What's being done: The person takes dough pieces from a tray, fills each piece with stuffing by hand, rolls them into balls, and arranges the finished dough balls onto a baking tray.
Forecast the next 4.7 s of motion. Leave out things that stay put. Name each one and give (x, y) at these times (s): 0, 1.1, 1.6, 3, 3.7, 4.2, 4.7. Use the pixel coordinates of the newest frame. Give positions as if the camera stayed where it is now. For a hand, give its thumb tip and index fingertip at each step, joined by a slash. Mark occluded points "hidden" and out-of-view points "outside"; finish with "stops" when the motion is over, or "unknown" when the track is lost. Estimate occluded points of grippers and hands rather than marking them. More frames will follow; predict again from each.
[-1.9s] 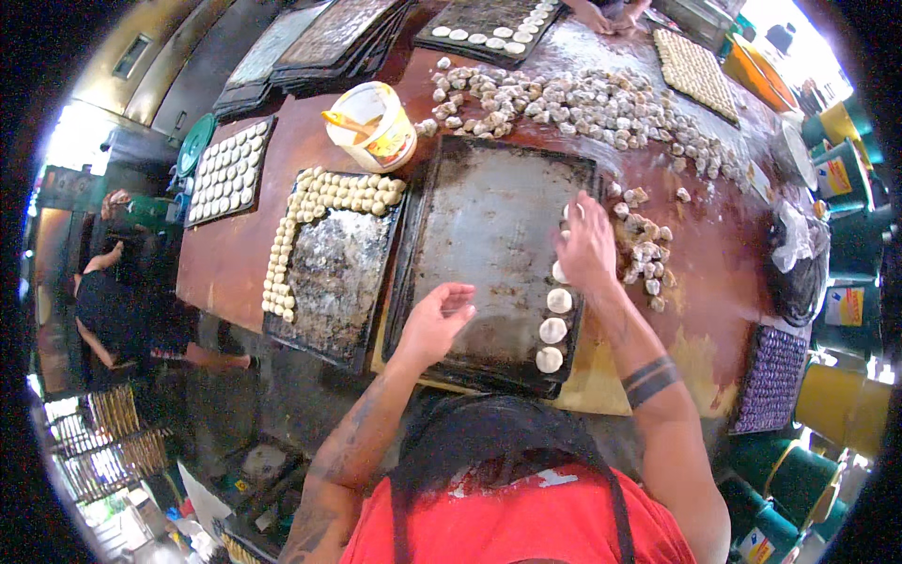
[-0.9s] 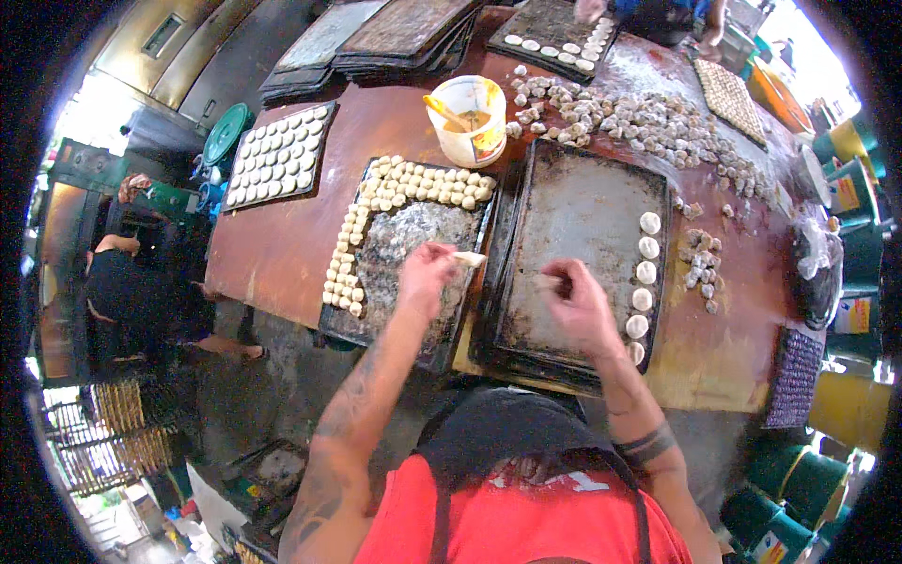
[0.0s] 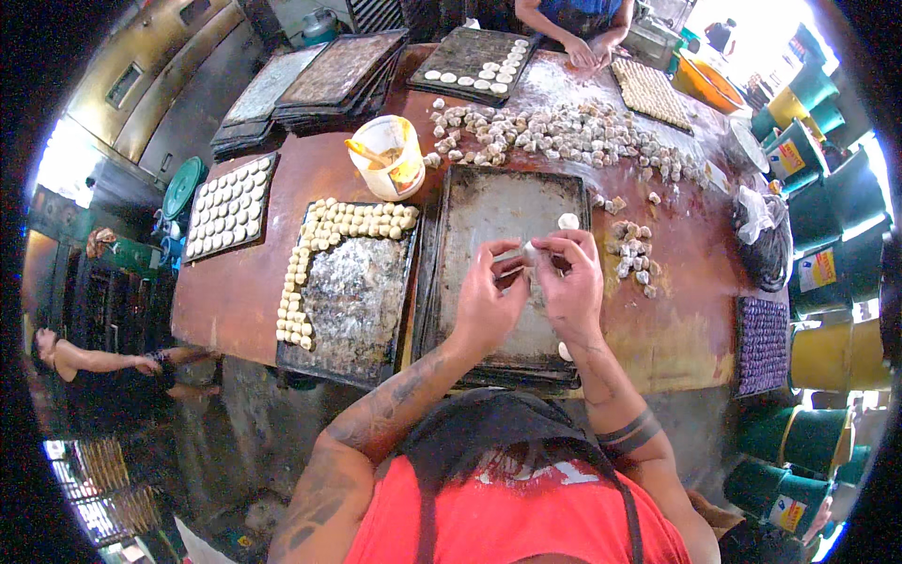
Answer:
pale dough ball: (531, 250) (564, 202) stops
pale dough ball: hidden hidden hidden (547, 258) (550, 292) (543, 348) (543, 348)
left hand: (526, 267)/(523, 254) (512, 278)/(498, 251) (309, 277)/(297, 270) (532, 277)/(528, 249) (536, 290)/(539, 277) (516, 323)/(515, 297) (425, 287)/(423, 281)
right hand: (544, 257)/(541, 246) (565, 209)/(571, 186) (611, 220)/(608, 213) (550, 264)/(554, 242) (524, 307)/(537, 296) (552, 364)/(548, 344) (632, 269)/(636, 258)

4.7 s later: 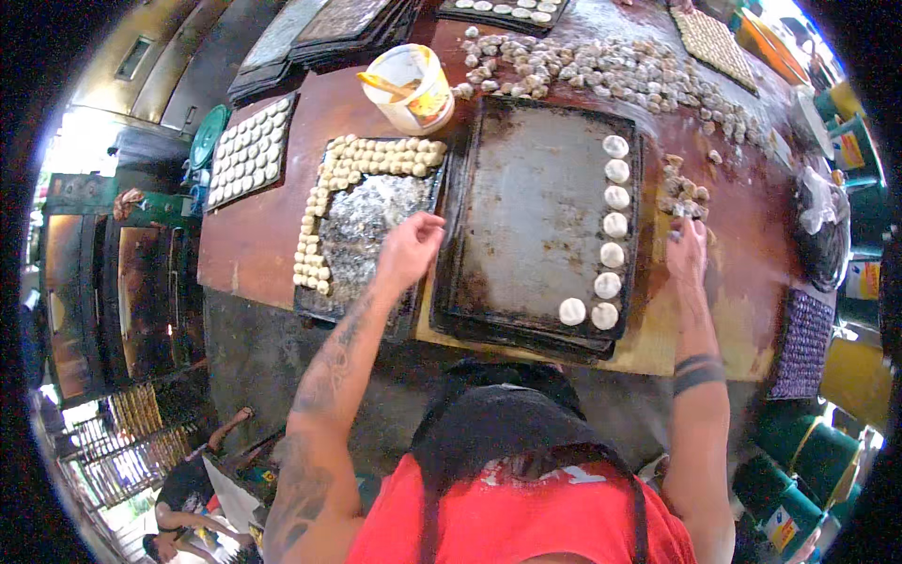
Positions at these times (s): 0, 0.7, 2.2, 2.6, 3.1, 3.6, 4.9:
pale dough ball: hidden (412, 206) (596, 281) (571, 283) (564, 285) stops
floured brown filling lump: (676, 234) (540, 268) hidden hidden hidden hidden hidden
left hand: (439, 233)/(439, 226) (416, 211)/(412, 202) (588, 273)/(593, 264) (536, 262)/(524, 219) (493, 263)/(492, 249) (348, 184)/(342, 180) (543, 214)/(535, 191)
right hand: (674, 228)/(679, 216) (530, 278)/(535, 256) (564, 260)/(585, 249) (576, 280)/(580, 261) (658, 225)/(665, 211) (701, 289)/(693, 294) (578, 224)/(571, 203)

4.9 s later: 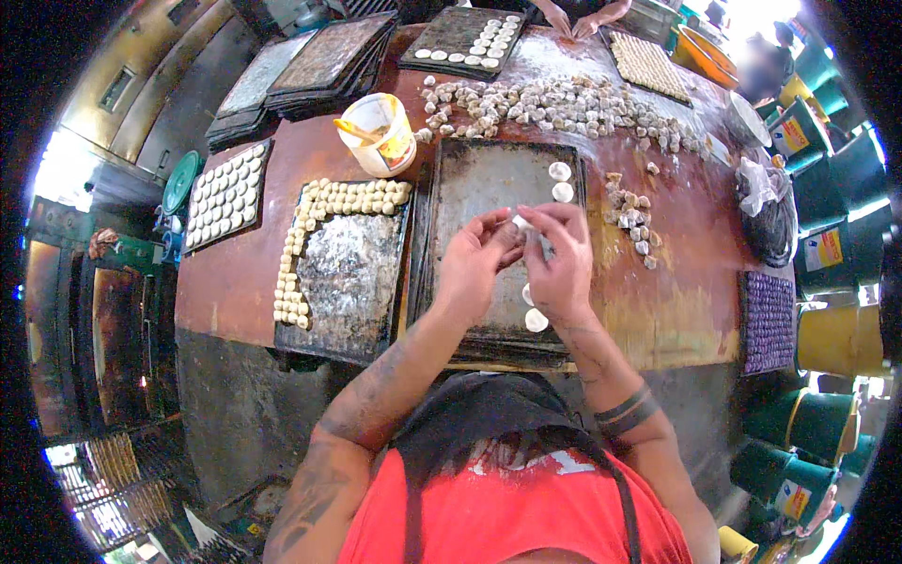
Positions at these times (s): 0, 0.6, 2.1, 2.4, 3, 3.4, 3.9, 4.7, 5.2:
pale dough ball: (520, 223) (533, 243) (532, 263) stops
pale dough ball: hidden hidden hidden (442, 255) (515, 249) (525, 231) (540, 278) (533, 236) (533, 236)
floured brown filling lump: hidden hidden (690, 305) (510, 257) (522, 264) hidden hidden hidden hidden
left hand: (509, 227)/(502, 210) (530, 240)/(529, 236) (333, 222)/(329, 223) (432, 251)/(430, 247) (505, 252)/(507, 234) (523, 236)/(521, 224) (528, 278)/(533, 270) (448, 294)/(447, 287) (292, 261)/(286, 258)
right hand: (539, 232)/(532, 215) (521, 263)/(530, 248) (692, 298)/(687, 293) (503, 269)/(505, 252) (512, 263)/(515, 248) (539, 254)/(534, 225) (524, 291)/(531, 272) (581, 212)/(578, 199) (645, 276)/(633, 276)

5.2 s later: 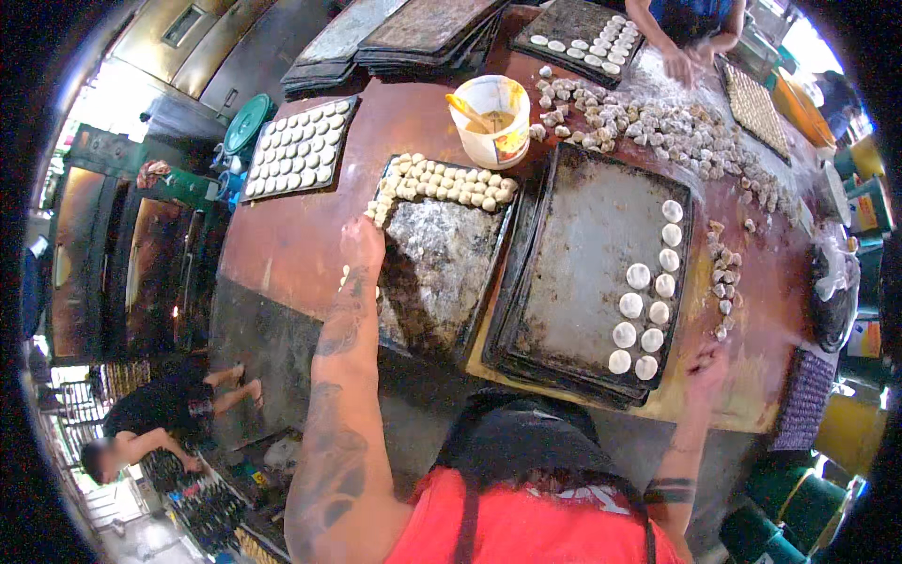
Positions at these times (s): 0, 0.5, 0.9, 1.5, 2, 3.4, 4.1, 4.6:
pale dough ball: hidden (494, 279) (545, 280) (597, 281) (628, 294) (644, 248) stops
pale dough ball: hidden hidden hidden hidden hidden hidden (558, 277) (628, 264)
floured brown filling lump: (703, 360) (502, 291) (543, 294) hidden hidden hidden hidden hidden
left hand: (374, 230)/(368, 225) (498, 275)/(502, 263) (540, 281)/(548, 265) (595, 277)/(601, 270) (616, 294)/(612, 279) (379, 219)/(373, 216) (551, 278)/(553, 256) (625, 275)/(616, 249)
right hand: (725, 342)/(714, 337) (499, 285)/(504, 279) (546, 290)/(552, 279) (605, 307)/(616, 274) (627, 308)/(632, 294) (710, 332)/(704, 330) (568, 289)/(570, 271) (633, 273)/(637, 259)

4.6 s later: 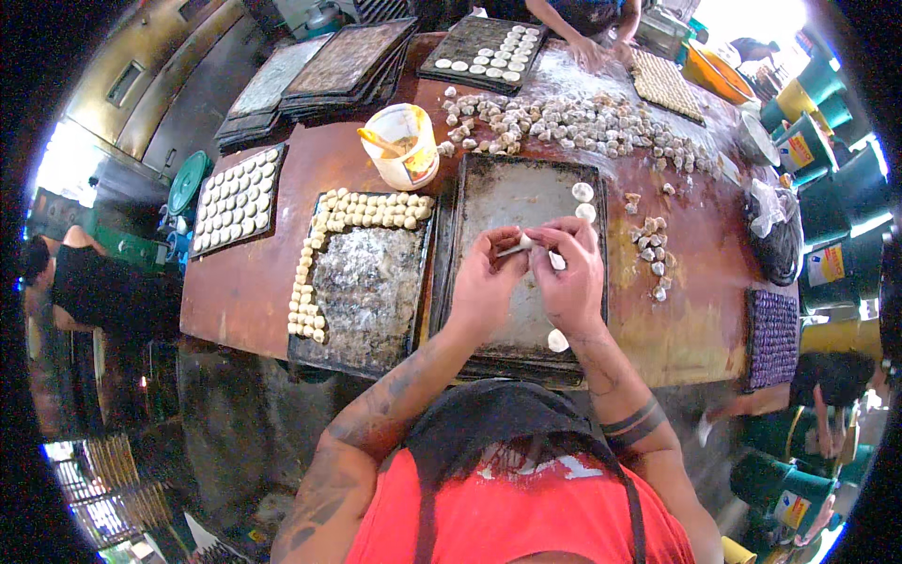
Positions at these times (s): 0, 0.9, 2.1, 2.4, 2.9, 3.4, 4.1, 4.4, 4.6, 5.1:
pale dough ball: (526, 241) (561, 214) (555, 208) stops
pale dough ball: hidden hidden (323, 253) (481, 259) (545, 242) (548, 248) (559, 188) stops
floured brown filling lump: hidden hidden hidden (493, 263) (543, 257) hidden hidden hidden hidden hidden
left hand: (527, 253)/(515, 232) (550, 266)/(525, 231) (340, 253)/(334, 247) (487, 264)/(485, 254) (532, 247)/(533, 237) (543, 250)/(534, 237) (536, 252)/(512, 212) (461, 267)/(453, 251) (392, 255)/(390, 255) (366, 252)/(359, 243)
right hand: (536, 250)/(537, 236) (566, 212)/(566, 208) (582, 283)/(581, 281) (496, 271)/(494, 255) (538, 248)/(536, 238) (533, 267)/(539, 242) (566, 190)/(564, 185) (550, 215)/(552, 202) (607, 175)/(608, 165) (636, 235)/(632, 216)

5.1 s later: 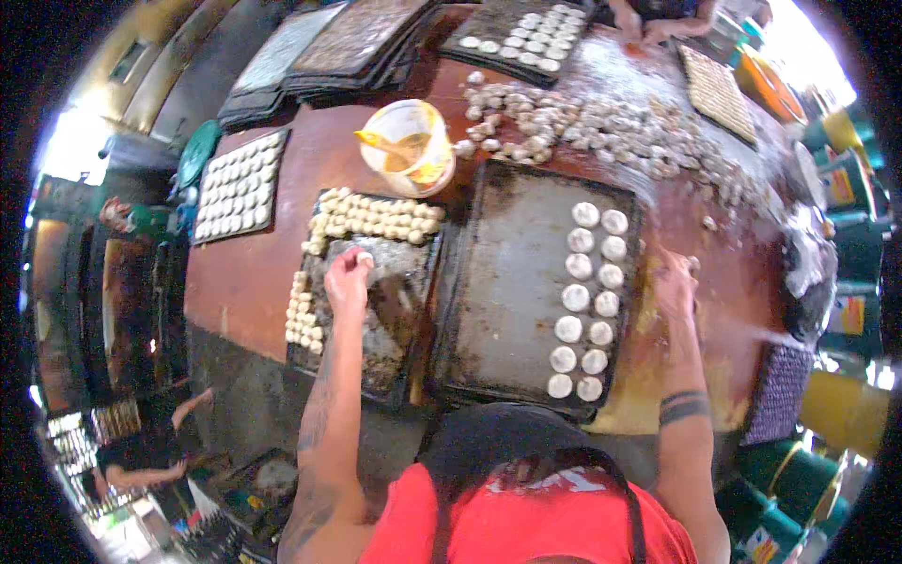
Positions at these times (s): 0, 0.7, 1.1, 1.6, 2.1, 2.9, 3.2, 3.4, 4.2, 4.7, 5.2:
pale dough ball: (364, 259) (514, 312) (545, 328) (555, 322) (544, 363) (533, 379) (529, 386) stops
pale dough ball: hidden hidden hidden hidden hidden hidden hidden hidden (499, 322) (553, 336) (516, 326)
floured brown filling lump: hidden (604, 282) (551, 334) hidden hidden hidden hidden hidden hidden hidden hidden
floured brown filling lump: hidden hidden hidden hidden (672, 353) (672, 353) (672, 353) (678, 335) (504, 357) (537, 383) hidden
left hand: (368, 262)/(362, 251) (515, 308)/(509, 291) (540, 325)/(540, 306) (543, 337)/(538, 310) (543, 352)/(555, 335) (494, 334)/(486, 307) (467, 340)/(466, 329) (391, 306)/(389, 297) (499, 322)/(500, 306) (530, 346)/(540, 321) (518, 330)/(514, 303)
right hand: (663, 271)/(661, 249) (594, 291)/(601, 275) (559, 330)/(569, 303) (564, 320)/(567, 303) (521, 372)/(525, 345) (546, 386)/(542, 364) (613, 347)/(618, 333) (676, 338)/(682, 328) (512, 342)/(517, 324) (544, 348)/(544, 326) (530, 359)/(535, 335)

